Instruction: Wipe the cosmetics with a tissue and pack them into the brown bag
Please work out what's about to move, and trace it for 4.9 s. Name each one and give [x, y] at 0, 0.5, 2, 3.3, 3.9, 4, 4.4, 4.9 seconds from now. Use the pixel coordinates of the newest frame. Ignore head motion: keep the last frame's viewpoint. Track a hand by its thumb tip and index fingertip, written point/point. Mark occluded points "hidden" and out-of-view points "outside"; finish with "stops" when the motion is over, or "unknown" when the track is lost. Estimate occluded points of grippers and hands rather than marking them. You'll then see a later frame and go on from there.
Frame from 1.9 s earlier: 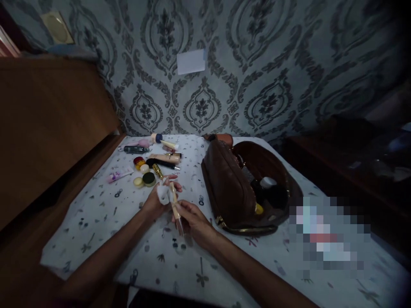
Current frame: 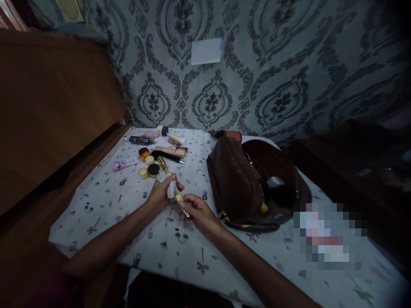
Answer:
slim beige tube with silver cap: [180, 200] [174, 186] [178, 185] [179, 189] [176, 188] [176, 187] [182, 178] [178, 188]
white tissue: [172, 187] [160, 179] [179, 184] [169, 178] [165, 175] [167, 176] [182, 187] [168, 176]
left hand: [177, 175]/[175, 180] [163, 163]/[167, 173] [179, 182]/[174, 183] [177, 175]/[171, 174] [171, 171]/[166, 171] [174, 173]/[170, 173] [189, 191]/[186, 186] [176, 174]/[171, 172]
right hand: [179, 201]/[180, 205] [179, 204]/[178, 202] [182, 200]/[180, 196] [183, 203]/[182, 201] [180, 200]/[177, 206] [180, 200]/[178, 205] [183, 196]/[186, 201] [182, 203]/[185, 205]

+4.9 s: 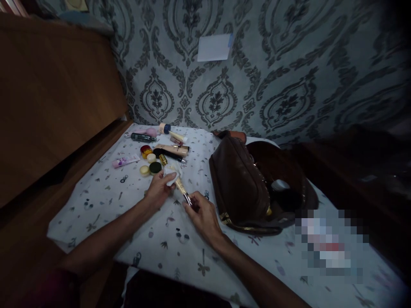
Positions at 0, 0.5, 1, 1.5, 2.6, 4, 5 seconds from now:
slim beige tube with silver cap: [181, 187] [179, 185] [185, 179] [182, 187] [184, 175] [184, 179] [184, 195]
white tissue: [171, 175] [168, 172] [186, 186] [173, 175] [184, 187] [184, 191] [175, 192]
left hand: [179, 174]/[174, 171] [175, 170]/[170, 169] [189, 188]/[189, 183] [175, 169]/[173, 169] [188, 185]/[188, 182] [191, 190]/[191, 188] [182, 174]/[175, 184]
right hand: [185, 203]/[187, 205] [184, 198]/[182, 208] [191, 193]/[187, 200] [187, 195]/[181, 198] [193, 191]/[190, 194] [186, 194]/[189, 198] [190, 197]/[185, 193]

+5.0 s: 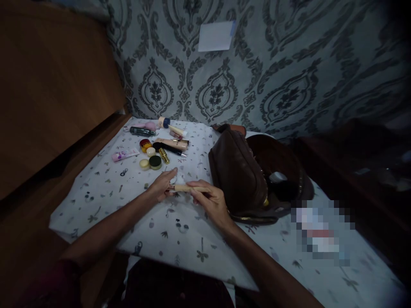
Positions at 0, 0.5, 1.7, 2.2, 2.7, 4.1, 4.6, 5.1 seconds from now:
slim beige tube with silver cap: [184, 187] [192, 187] [199, 180] [194, 187] [308, 171] [277, 184] [274, 186] [274, 186]
white tissue: [175, 185] [177, 178] [180, 183] [167, 178] hidden [169, 172] [170, 170] [172, 177]
left hand: [182, 167]/[175, 177] [182, 169]/[180, 170] [190, 179]/[186, 184] [174, 165]/[167, 173] unknown
right hand: [190, 189]/[185, 185] [192, 192]/[184, 186] [191, 189]/[190, 190] [214, 199]/[214, 196] [367, 167]/[365, 157] [293, 183]/[284, 175] [278, 229]/[267, 219] [199, 219]/[198, 223]

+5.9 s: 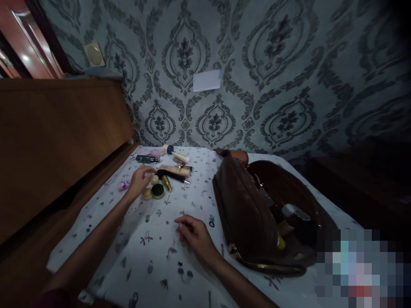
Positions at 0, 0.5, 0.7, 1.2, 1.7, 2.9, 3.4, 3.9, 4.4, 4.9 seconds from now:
white tissue: [148, 176] hidden hidden hidden hidden hidden hidden hidden hidden [171, 185]
wide cream tube with white cap: [181, 157] [181, 157] [181, 157] [181, 157] [181, 157] [181, 157] [181, 157] [181, 157] [183, 169] [186, 192]
left hand: [151, 174]/[156, 172] [175, 171]/[181, 170] [177, 167]/[180, 166] [181, 162]/[180, 156] [186, 159]/[186, 155] [187, 160]/[189, 153] [163, 155]/[161, 153] [172, 160]/[175, 157] [186, 160]/[189, 157] [186, 188]/[186, 180]
right hand: [178, 224]/[174, 224] [178, 227]/[172, 226] [178, 227]/[173, 226] [178, 227]/[174, 227] [180, 232]/[170, 227] [178, 233]/[169, 227] [181, 232]/[171, 229] [180, 232]/[171, 231] [180, 232]/[172, 231] [183, 219]/[194, 198]

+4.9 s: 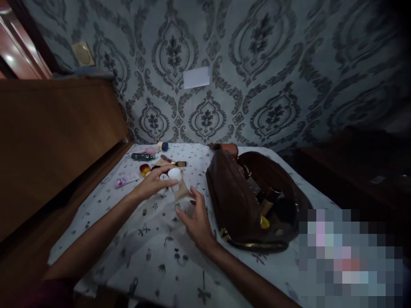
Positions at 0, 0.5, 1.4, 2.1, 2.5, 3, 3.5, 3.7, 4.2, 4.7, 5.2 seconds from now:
white tissue: [164, 178] [158, 203] [156, 208] [158, 212] [164, 213] [160, 213] [159, 213] [161, 212] [155, 215] [153, 214] [152, 217]
wide cream tube with white cap: [179, 184] [175, 214] [174, 213] [174, 203] [174, 203] [174, 204] [171, 204] [171, 204] [175, 205] stops
left hand: [178, 179]/[178, 173] [168, 204]/[173, 194] [162, 205]/[166, 190] [163, 201]/[164, 191] [164, 203]/[166, 196] [162, 201]/[164, 195] [161, 199]/[164, 194] [163, 205]/[165, 190] [160, 196]/[158, 204] [158, 193]/[161, 201] [162, 198]/[162, 202]
right hand: [177, 209]/[187, 189] [172, 227]/[176, 219] [174, 232]/[176, 213] [185, 200]/[180, 205] [187, 204]/[184, 201] [180, 211]/[182, 202] [185, 204]/[184, 202] [183, 208]/[184, 203] [181, 210]/[187, 194] [181, 209]/[187, 196] [184, 207]/[188, 198]

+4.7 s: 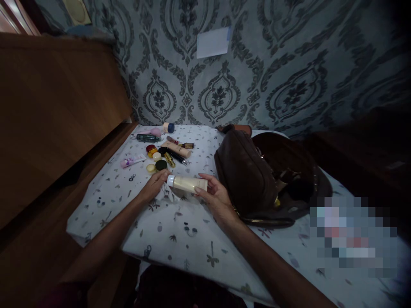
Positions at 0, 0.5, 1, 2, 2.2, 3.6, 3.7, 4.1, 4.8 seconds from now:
white tissue: [165, 192] [163, 194] [161, 199] [159, 201] [159, 201] [208, 188] [206, 188] [175, 168] [176, 163]
wide cream tube with white cap: [187, 184] [189, 182] [190, 182] [187, 184] [187, 184] [185, 177] [185, 176] [185, 191] [182, 193]
left hand: [169, 171]/[171, 180] [174, 177]/[173, 181] [175, 180]/[175, 180] [177, 186]/[175, 179] [176, 186]/[175, 177] [201, 195]/[203, 194] [202, 196]/[205, 194] [179, 167]/[178, 174] [172, 164]/[176, 162]

